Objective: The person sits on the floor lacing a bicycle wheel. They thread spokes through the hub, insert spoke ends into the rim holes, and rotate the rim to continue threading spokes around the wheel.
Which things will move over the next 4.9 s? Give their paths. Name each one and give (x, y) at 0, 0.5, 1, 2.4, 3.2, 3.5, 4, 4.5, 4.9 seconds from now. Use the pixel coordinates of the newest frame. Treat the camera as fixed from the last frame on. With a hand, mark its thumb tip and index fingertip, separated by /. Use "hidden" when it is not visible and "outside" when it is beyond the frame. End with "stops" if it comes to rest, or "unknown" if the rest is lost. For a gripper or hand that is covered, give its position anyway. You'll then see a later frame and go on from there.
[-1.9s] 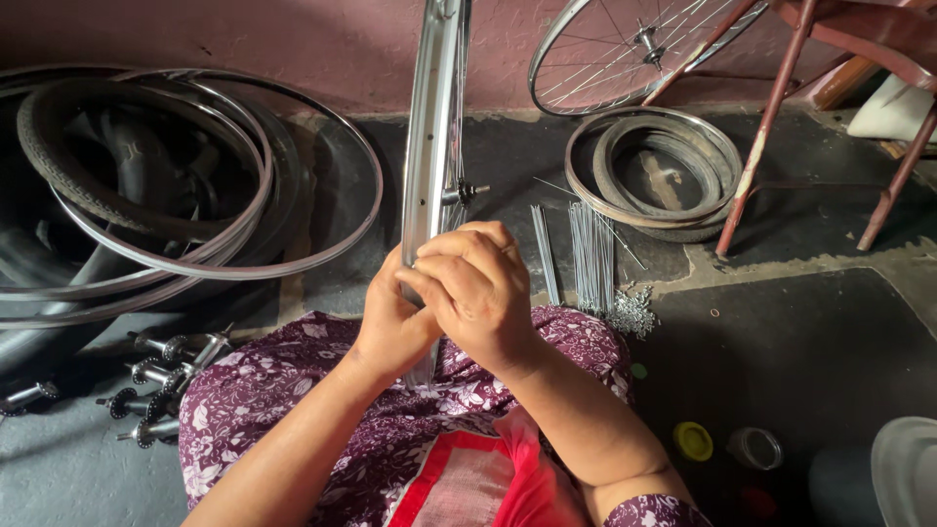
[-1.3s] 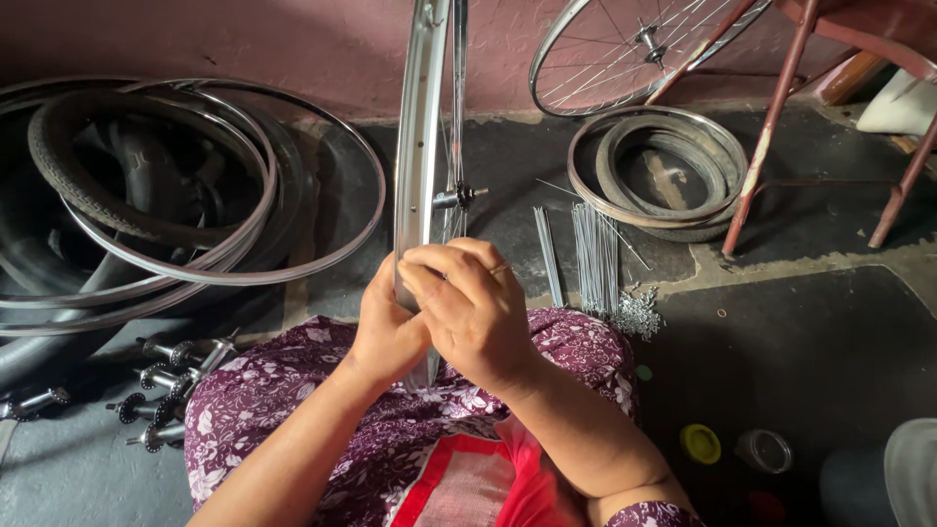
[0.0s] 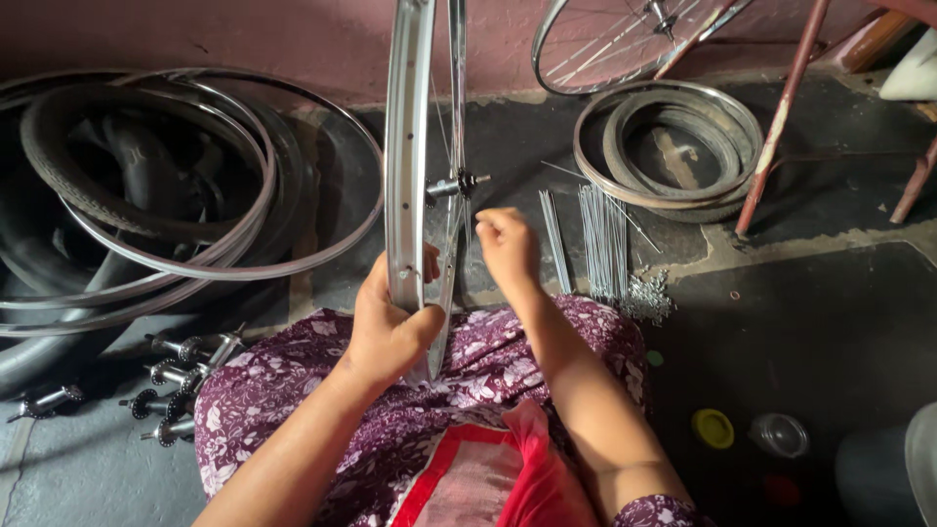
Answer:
silver bicycle wheel with hub and spokes: (426, 179) (429, 179) (415, 152) (462, 162) (478, 173) (475, 175) (465, 169) (461, 188) (414, 197)
left hand: (434, 307)/(430, 265) (438, 307)/(434, 265) (422, 221)/(421, 170) (478, 249)/(466, 189) (480, 291)/(456, 271) (477, 291)/(453, 273) (471, 290)/(442, 276) (454, 331)/(462, 271) (421, 320)/(424, 286)
right hand: (481, 221)/(482, 212) (460, 208)/(467, 213) (438, 251)/(437, 252) (420, 352)/(424, 335) (503, 272)/(481, 267) (468, 270)/(455, 256) (467, 264)/(449, 262) (469, 288)/(454, 282) (664, 314)/(664, 307)

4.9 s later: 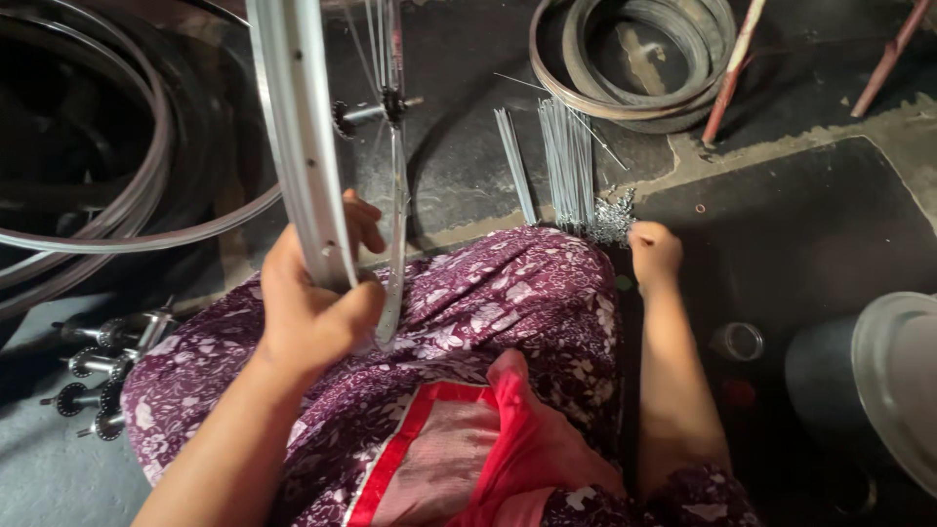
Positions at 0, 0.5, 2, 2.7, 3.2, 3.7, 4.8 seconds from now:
silver bicycle wheel with hub and spokes: (334, 132) (327, 123) (344, 101) (347, 103) (365, 113) (351, 111) (350, 127)
left hand: (367, 281)/(364, 242) (370, 262)/(363, 208) (414, 256)/(396, 221) (414, 260)/(396, 222) (410, 261)/(392, 210) (407, 256)/(392, 210) (406, 259)/(392, 224)
right hand: (629, 233)/(628, 226) (610, 241)/(621, 242) (385, 269)/(345, 253) (379, 269)/(339, 254) (330, 274)/(355, 247) (346, 270)/(365, 252) (341, 269)/(351, 256)

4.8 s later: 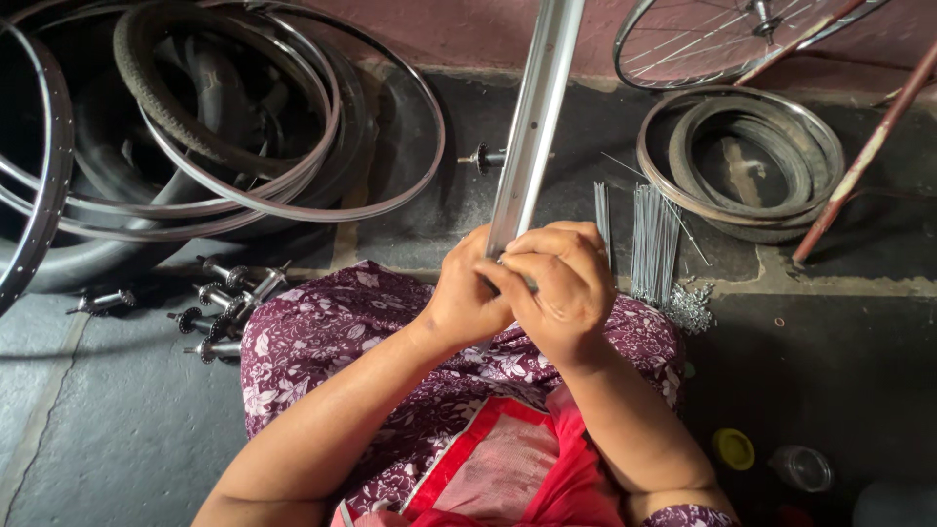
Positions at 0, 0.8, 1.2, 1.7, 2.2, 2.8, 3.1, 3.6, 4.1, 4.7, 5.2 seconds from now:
silver bicycle wheel with hub and spokes: (524, 158) (518, 153) (511, 144) (507, 128) (516, 81) (540, 128) (526, 144) (528, 142) (530, 150) (497, 161) (507, 152)
left hand: (522, 277)/(521, 244) (515, 279)/(513, 245) (497, 285)/(505, 256) (503, 244)/(510, 205) (496, 206)/(477, 172) (536, 237)/(524, 199) (534, 243)/(522, 208) (525, 251)/(509, 215) (522, 266)/(527, 192) (480, 254)/(486, 210) (484, 252)/(492, 207)
right hand: (483, 264)/(501, 254) (486, 259)/(513, 256) (526, 191)/(530, 191) (512, 196)/(515, 197) (523, 206)/(514, 198) (569, 239)/(557, 227) (540, 216)/(527, 198) (533, 194)/(512, 191) (527, 204)/(504, 201) (703, 360)/(707, 352) (674, 341)/(685, 344)

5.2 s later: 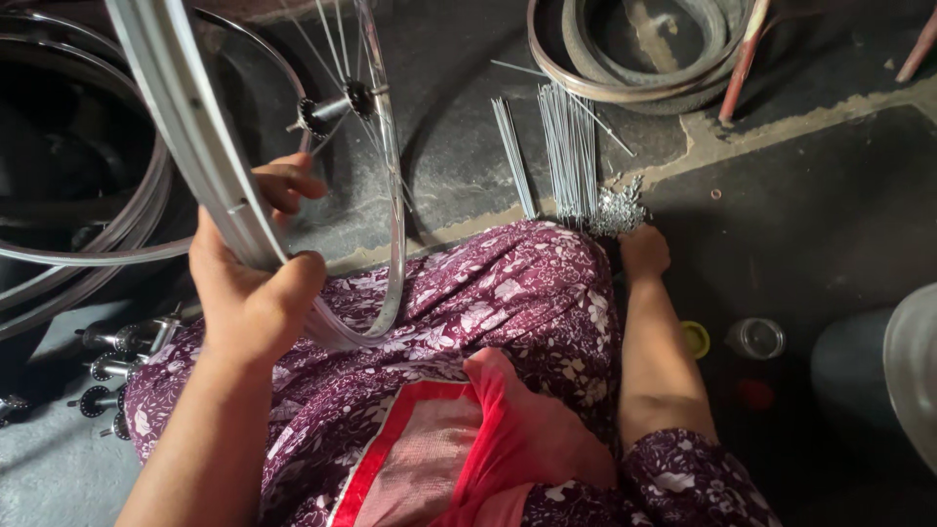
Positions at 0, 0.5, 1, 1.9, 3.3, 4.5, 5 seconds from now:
silver bicycle wheel with hub and spokes: (278, 132) (304, 118) (315, 119) (315, 118) (293, 131) (307, 118) (340, 108)
small silver spoke nipple: hidden hidden (297, 243) (296, 232) hidden (328, 235) (328, 236)
left hand: (307, 259)/(289, 206) (364, 242)/(350, 182) (377, 244)/(346, 179) (375, 235)/(345, 180) (385, 251)/(357, 202) (376, 269)/(360, 224) (366, 273)/(357, 230)
right hand: (620, 235)/(632, 235) (594, 174)/(594, 165) (300, 235)/(291, 225) (307, 251)/(285, 218) (283, 243)/(294, 231) (358, 217)/(370, 173) (393, 125)/(412, 136)

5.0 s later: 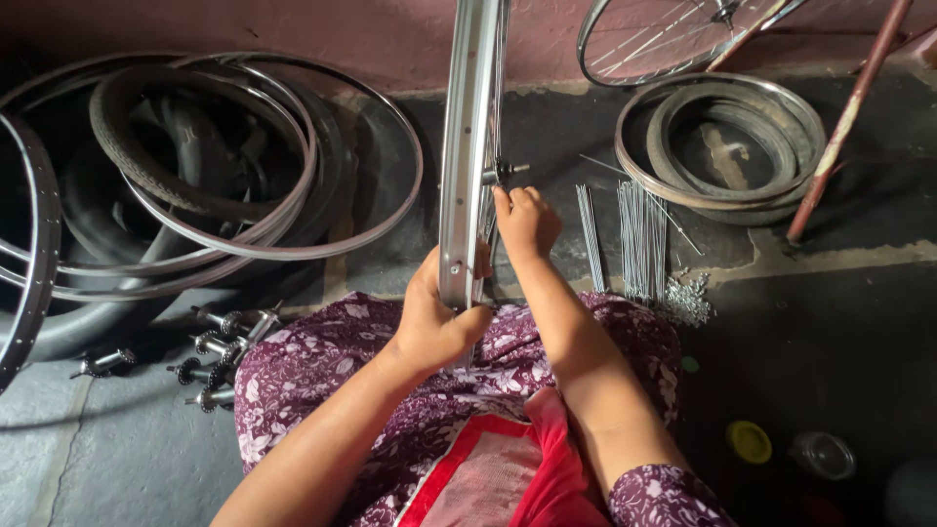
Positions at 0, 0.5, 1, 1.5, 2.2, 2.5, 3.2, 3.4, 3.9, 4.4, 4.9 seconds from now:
silver bicycle wheel with hub and spokes: (471, 173) (473, 133) (487, 151) (501, 160) (511, 164) (503, 169) (450, 192) (446, 182) (457, 178) (476, 171) (498, 165)
left hand: (477, 305)/(481, 268) (477, 223)/(445, 161) (494, 246)/(476, 211) (499, 265)/(474, 241) (500, 276)/(474, 255) (496, 278)/(469, 238) (452, 302)/(455, 243) (436, 278)/(437, 228) (444, 274)/(439, 236) (492, 273)/(487, 213) (504, 290)/(508, 236)
right hand: (497, 193)/(510, 205) (496, 223)/(491, 218) (517, 230)/(511, 234) (507, 210)/(493, 209) (518, 209)/(503, 214) (500, 224)/(484, 219) (673, 298)/(674, 293) (722, 345)/(726, 337) (689, 336)/(696, 331) (670, 282)/(688, 274) (504, 252)/(508, 239)

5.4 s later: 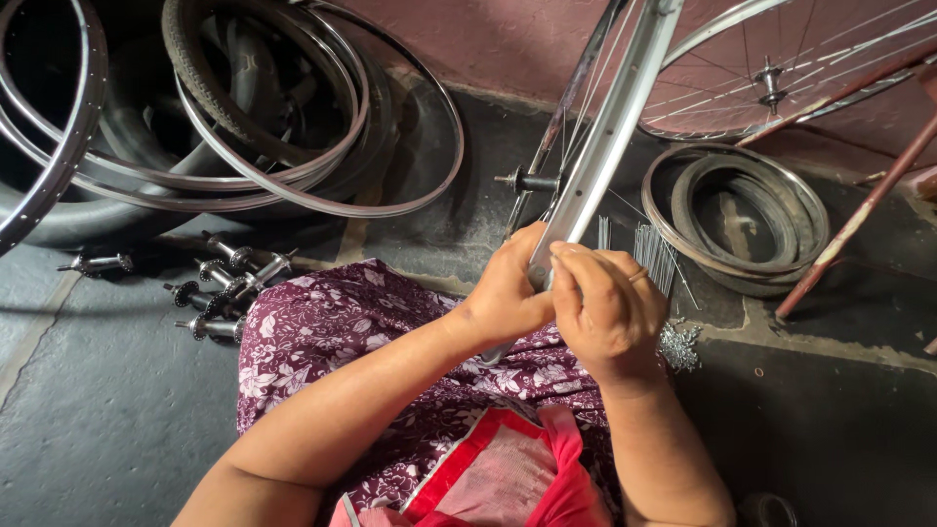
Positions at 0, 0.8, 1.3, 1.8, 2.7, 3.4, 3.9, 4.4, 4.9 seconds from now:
silver bicycle wheel with hub and spokes: (574, 176) (575, 176) (581, 169) (583, 160) (576, 173) (552, 179) (546, 131) (569, 143) (571, 165)
small silver spoke nipple: (564, 256) (551, 255) hidden hidden (541, 260) (513, 262) hidden hidden hidden
left hand: (569, 284)/(572, 243) (560, 286)/(566, 239) (559, 290)/(563, 249) (555, 294)/(559, 252) (553, 294)/(559, 248) (522, 298)/(536, 262) (540, 178)/(538, 109) (554, 238)/(543, 200) (577, 243)/(548, 218)
right hand: (556, 252)/(572, 249) (530, 275)/(560, 246) (533, 272)/(553, 252) (525, 259)/(547, 250) (522, 269)/(551, 251) (539, 241)/(542, 224) (522, 242)/(517, 235) (559, 249)/(545, 250) (564, 236)/(547, 228)

